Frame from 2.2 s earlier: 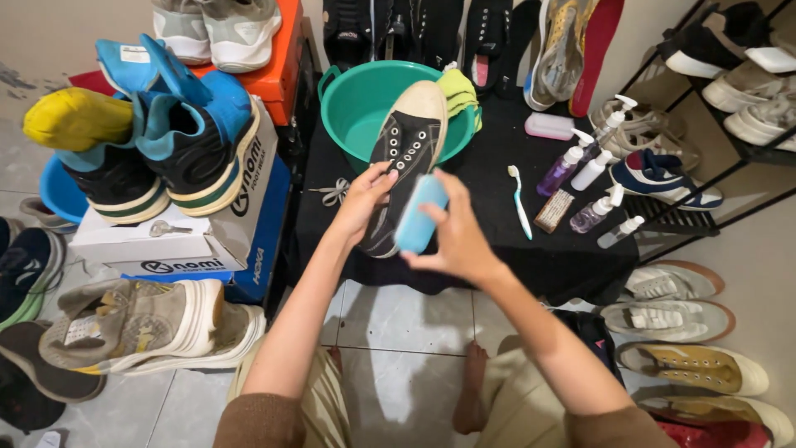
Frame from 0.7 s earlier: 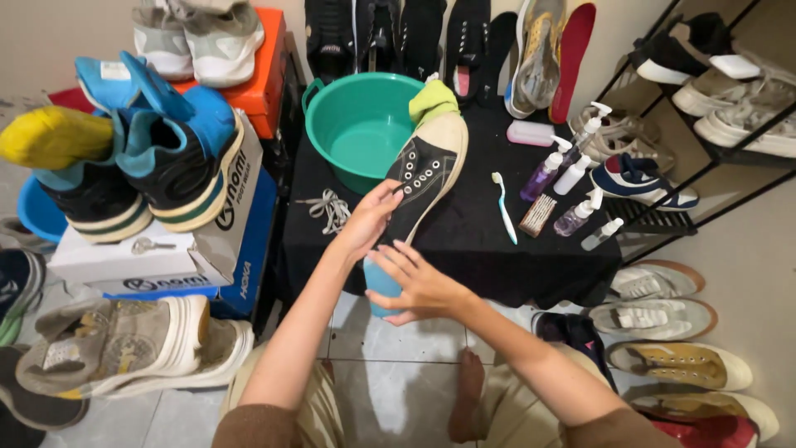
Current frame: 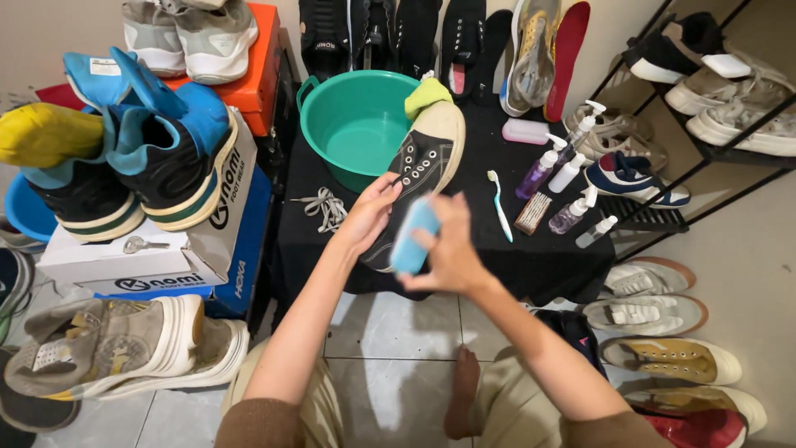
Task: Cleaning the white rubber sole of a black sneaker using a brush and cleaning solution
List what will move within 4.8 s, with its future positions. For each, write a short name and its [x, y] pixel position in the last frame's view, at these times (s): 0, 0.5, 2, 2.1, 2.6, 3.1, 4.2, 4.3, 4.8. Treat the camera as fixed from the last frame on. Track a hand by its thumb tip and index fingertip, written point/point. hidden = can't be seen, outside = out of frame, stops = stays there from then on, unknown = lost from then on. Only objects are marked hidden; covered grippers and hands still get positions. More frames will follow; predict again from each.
black sneaker with white rubber sole: [418, 178] [426, 172] [386, 167] [387, 168] [393, 180] [400, 189] [397, 180] stops
blue scrub brush with white bristles: [414, 235] [389, 266] [437, 222] [438, 229] [443, 224] [452, 218] [425, 214] [433, 212] [424, 229]
left hand: [400, 184]/[404, 182] [401, 183]/[404, 181] [387, 160]/[390, 153] [390, 160]/[391, 151] [418, 198]/[417, 189] [401, 252]/[388, 234] [399, 208]/[402, 215] stops
right hand: [394, 277]/[411, 234] [380, 310]/[379, 266] [466, 206]/[450, 211] [465, 214]/[445, 221] [481, 207]/[454, 210] [495, 202]/[452, 199] [408, 254]/[439, 195] [415, 248]/[450, 193] [403, 276]/[439, 213]

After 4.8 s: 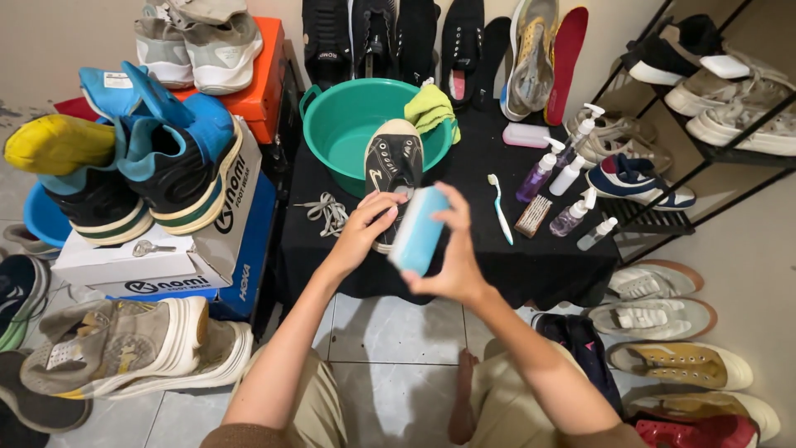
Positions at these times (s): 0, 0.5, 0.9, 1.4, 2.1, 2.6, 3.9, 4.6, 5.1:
blue scrub brush with white bristles: [418, 230] [412, 227] [415, 227] [433, 210] [421, 228] [438, 216] [453, 214] [454, 213] [440, 228]
left hand: [396, 209]/[399, 218] [396, 206]/[400, 215] [399, 208]/[403, 211] [402, 210]/[405, 214] [406, 214]/[412, 210] [409, 218]/[415, 212] [412, 218]/[419, 213] [410, 218]/[414, 214] [416, 210]/[408, 210]
right hand: [398, 277]/[432, 214] [393, 270]/[424, 214] [393, 271]/[423, 213] [411, 243]/[449, 193] [399, 267]/[441, 200] [415, 246]/[456, 192] [426, 250]/[469, 196] [428, 245]/[472, 190] [437, 242]/[463, 203]

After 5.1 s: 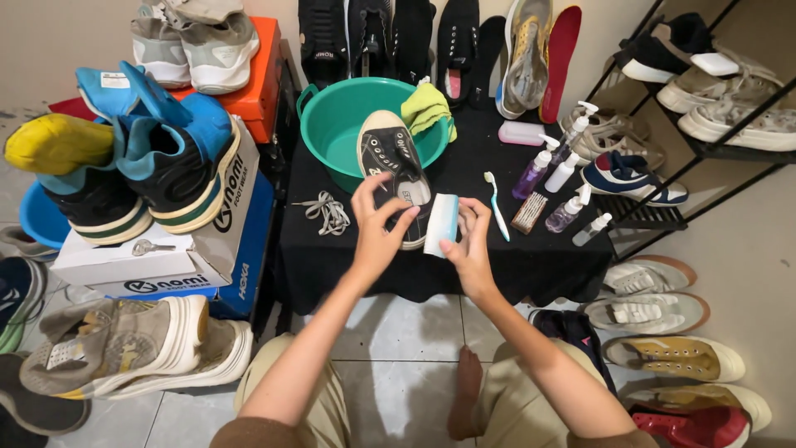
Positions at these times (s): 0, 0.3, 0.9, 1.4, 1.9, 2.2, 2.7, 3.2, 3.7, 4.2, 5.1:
black sneaker with white rubber sole: [394, 178] [394, 179] [404, 176] [417, 175] [422, 175] [424, 174] [421, 176] [415, 179] [414, 178] [421, 192] [436, 223]
blue scrub brush with white bristles: [442, 225] [438, 228] [475, 213] [472, 203] [423, 242] [439, 223] [419, 227] [439, 198] [423, 205] [416, 219] [453, 197]
left hand: [418, 209]/[410, 208] [363, 202]/[360, 196] [393, 193]/[384, 185] [411, 202]/[397, 182] [406, 207]/[399, 187] [405, 210]/[400, 190] [405, 208]/[400, 187] [394, 208]/[392, 188] [388, 211]/[387, 194] [386, 215]/[392, 211] [401, 229]/[408, 226]
right hand: [439, 240]/[464, 201] [431, 246]/[459, 203] [502, 228]/[489, 188] [516, 201]/[472, 177] [408, 286]/[419, 225] [420, 266]/[450, 204] [407, 271]/[422, 210] [420, 232]/[448, 179] [408, 243]/[437, 186] [398, 261]/[418, 203] [425, 236]/[469, 178]

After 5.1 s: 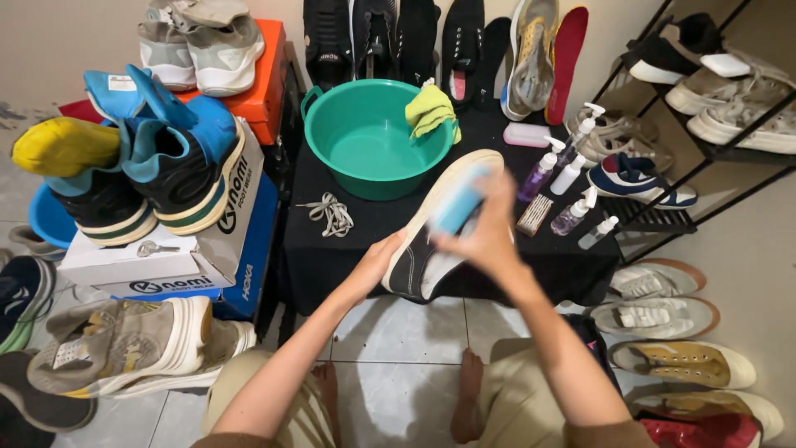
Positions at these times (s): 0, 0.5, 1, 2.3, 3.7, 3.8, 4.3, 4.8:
black sneaker with white rubber sole: [442, 228] [443, 233] [444, 234] [442, 233] [437, 188] [433, 182] [414, 184] [418, 180]
blue scrub brush with white bristles: [459, 202] [499, 179] [520, 183] [478, 208] [488, 179] [486, 174] [468, 170] [475, 168]
left hand: [406, 233]/[413, 230] [406, 236]/[417, 232] [407, 237]/[419, 233] [402, 237]/[412, 233] [443, 227]/[412, 201] [442, 238]/[403, 196] [411, 234]/[386, 191] [420, 212]/[389, 177]
right hand: [430, 240]/[475, 182] [464, 204]/[518, 164] [478, 212]/[538, 172] [448, 240]/[500, 190] [518, 169]/[503, 169] [510, 170]/[497, 169] [494, 170]/[476, 156] [501, 175]/[494, 148]

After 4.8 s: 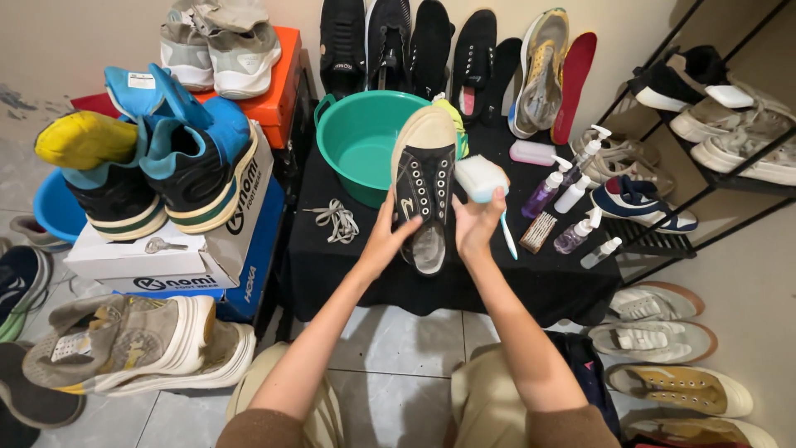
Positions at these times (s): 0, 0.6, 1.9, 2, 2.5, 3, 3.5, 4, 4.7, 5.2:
black sneaker with white rubber sole: [424, 187] [412, 192] [423, 200] [421, 200] [429, 194] [428, 198] [430, 200] [424, 195] [406, 188] [412, 193]
blue scrub brush with white bristles: [481, 178] [456, 183] [453, 201] [458, 189] [489, 180] [472, 186] [469, 186] [454, 191] [457, 188] [462, 187]
left hand: [425, 219]/[395, 182] [401, 197]/[387, 180] [413, 219]/[406, 197] [416, 217]/[406, 196] [424, 217]/[405, 196] [427, 224]/[409, 199] [427, 225]/[410, 200] [422, 220]/[404, 199] [401, 203]/[382, 192] [405, 202]/[392, 190]
right hand: [507, 185]/[500, 159] [443, 203]/[484, 163] [416, 244]/[478, 180] [425, 224]/[488, 167] [468, 190]/[520, 166] [440, 211]/[496, 168] [438, 209]/[491, 167] [421, 214]/[466, 177] [425, 210]/[469, 174] [427, 207]/[471, 170]

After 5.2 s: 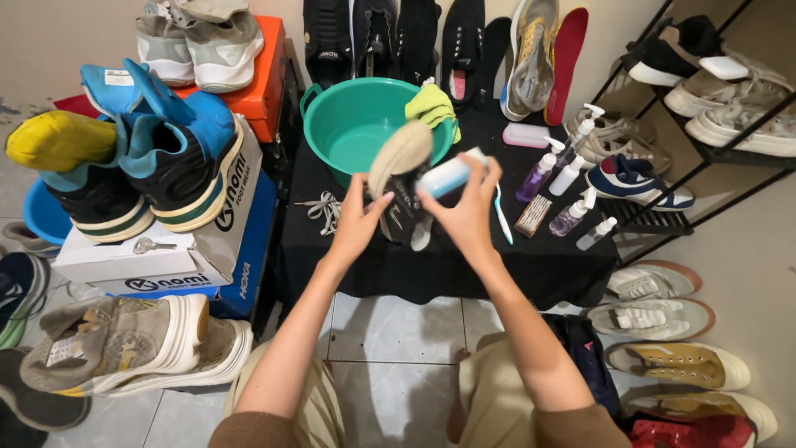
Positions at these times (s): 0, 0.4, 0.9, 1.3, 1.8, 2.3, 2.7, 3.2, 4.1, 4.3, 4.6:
black sneaker with white rubber sole: [402, 183] [400, 180] [378, 171] [385, 174] [386, 177] [384, 171] [395, 171] [389, 173] [407, 183] [413, 188] [407, 179]
blue scrub brush with white bristles: [451, 174] [442, 182] [426, 211] [424, 222] [420, 226] [444, 209] [483, 214] [447, 249] [440, 204] [471, 183] [429, 211]
left hand: [394, 193]/[381, 180] [384, 185]/[373, 175] [363, 181]/[355, 171] [372, 183]/[361, 168] [372, 185]/[363, 168] [377, 186]/[358, 174] [378, 181]/[360, 169] [372, 183]/[355, 169] [393, 194]/[380, 178] stops
right hand: [418, 197]/[461, 156] [408, 208]/[448, 164] [416, 224]/[431, 182] [426, 231]/[419, 195] [428, 224]/[407, 203] [492, 202]/[427, 173] [544, 215]/[457, 175] [456, 266]/[430, 219] [415, 230]/[457, 172] [436, 203]/[505, 158] [405, 237]/[443, 182]

